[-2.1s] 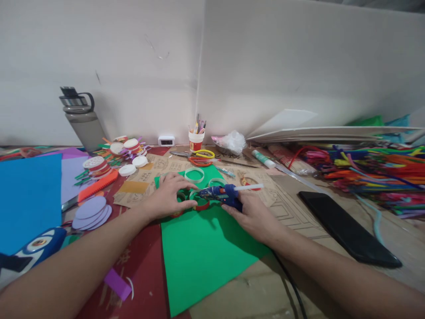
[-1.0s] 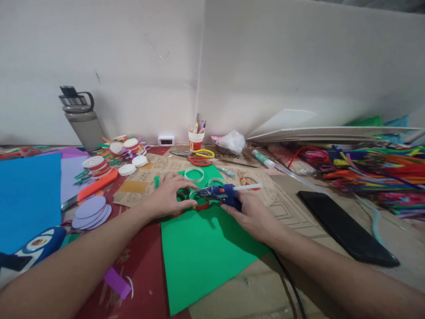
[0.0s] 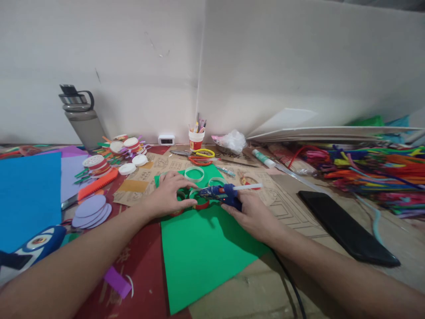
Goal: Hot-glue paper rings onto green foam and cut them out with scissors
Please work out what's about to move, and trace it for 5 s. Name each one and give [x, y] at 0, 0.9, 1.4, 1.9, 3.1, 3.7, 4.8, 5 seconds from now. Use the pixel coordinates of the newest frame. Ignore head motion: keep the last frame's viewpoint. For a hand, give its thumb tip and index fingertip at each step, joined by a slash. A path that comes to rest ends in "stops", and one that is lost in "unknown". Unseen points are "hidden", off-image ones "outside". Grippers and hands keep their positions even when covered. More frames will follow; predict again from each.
blue hot glue gun: [222, 192] [221, 192] [221, 191] [220, 191] [222, 192] [223, 191] [233, 193] [233, 194]
green foam sheet with paper rings: [205, 233] [205, 233] [205, 233] [205, 233] [205, 233] [207, 234] [214, 228] [215, 228]
left hand: [198, 203]/[198, 190] [197, 203]/[198, 189] [197, 202]/[198, 190] [197, 203]/[198, 189] [193, 183]/[193, 182] [176, 172]/[175, 173] [190, 168]/[193, 166] [195, 169]/[199, 164]
right hand: [224, 202]/[228, 207] [223, 202]/[227, 206] [221, 200]/[223, 201] [221, 201]/[222, 201] [224, 202]/[226, 204] [224, 200]/[224, 202] [238, 205]/[245, 208] [237, 205]/[245, 208]

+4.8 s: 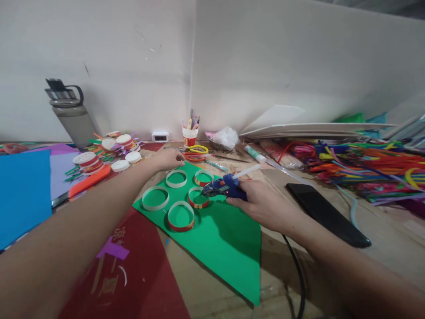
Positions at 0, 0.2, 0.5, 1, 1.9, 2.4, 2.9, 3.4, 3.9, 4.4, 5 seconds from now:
blue hot glue gun: [224, 187] [224, 187] [225, 187] [225, 188] [227, 185] [224, 186] [219, 188] [214, 189] stops
green foam sheet with paper rings: [207, 222] [208, 222] [207, 223] [201, 212] stops
left hand: [184, 164]/[186, 162] [189, 165]/[193, 161] [191, 169]/[192, 164] [171, 176]/[164, 170] [191, 199]/[199, 188] stops
right hand: [229, 198]/[235, 200] [228, 198]/[235, 200] [229, 197]/[237, 200] [229, 197]/[235, 200] [230, 194]/[232, 197] [226, 195]/[226, 195] [221, 196]/[221, 196] [216, 197]/[219, 198] [220, 198]/[219, 196] stops

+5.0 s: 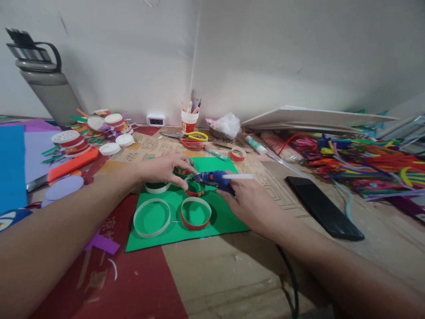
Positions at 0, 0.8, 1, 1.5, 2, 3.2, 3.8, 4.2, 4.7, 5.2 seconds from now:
right hand: [218, 187]/[216, 184] [223, 187]/[218, 187] [224, 189]/[219, 188] [223, 189]/[218, 188] [223, 189]/[218, 189] [224, 188]/[220, 189] [225, 190]/[220, 191] [225, 193]/[222, 193] [226, 194]/[222, 195] [220, 191]/[217, 192]

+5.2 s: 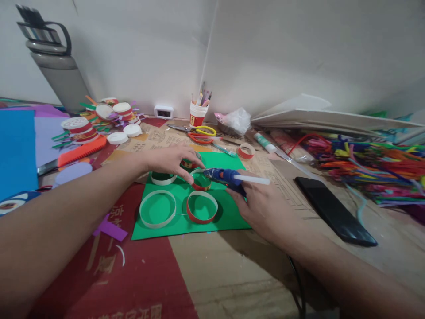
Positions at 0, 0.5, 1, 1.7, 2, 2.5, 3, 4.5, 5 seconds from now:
blue hot glue gun: [226, 177] [219, 182] [222, 178] [231, 176] [229, 176] [230, 175] [229, 176] stops
left hand: [193, 183]/[205, 170] [194, 183]/[205, 172] [193, 184]/[204, 171] [197, 163]/[200, 160] [198, 146]/[194, 151] [191, 145]/[189, 149] [186, 146]/[185, 149] [184, 141]/[182, 147] [181, 138]/[179, 144]
right hand: [229, 186]/[225, 187] [223, 188]/[220, 188] [225, 184]/[220, 181] [232, 184]/[234, 188] [230, 186]/[232, 188] [231, 185]/[237, 192] [230, 186]/[236, 192] [229, 185]/[225, 185] [229, 185]/[225, 185]

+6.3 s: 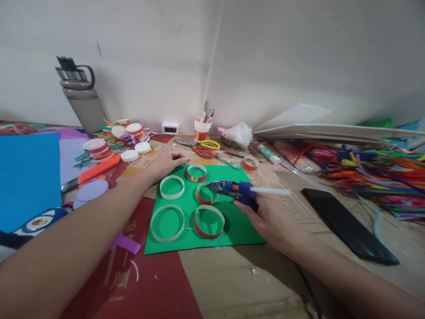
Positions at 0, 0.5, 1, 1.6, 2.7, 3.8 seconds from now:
blue hot glue gun: [236, 190] [230, 192] [231, 193] [232, 193] [239, 181] [232, 182]
left hand: [191, 159]/[190, 163] [191, 160]/[190, 164] [191, 162]/[190, 165] [191, 164]/[193, 164] [205, 134]/[203, 137] [246, 143]/[243, 143]
right hand: [236, 198]/[236, 201] [234, 199]/[232, 198] [234, 201]/[232, 199] [236, 201]/[232, 200] [233, 192]/[238, 193] [230, 195]/[229, 191]

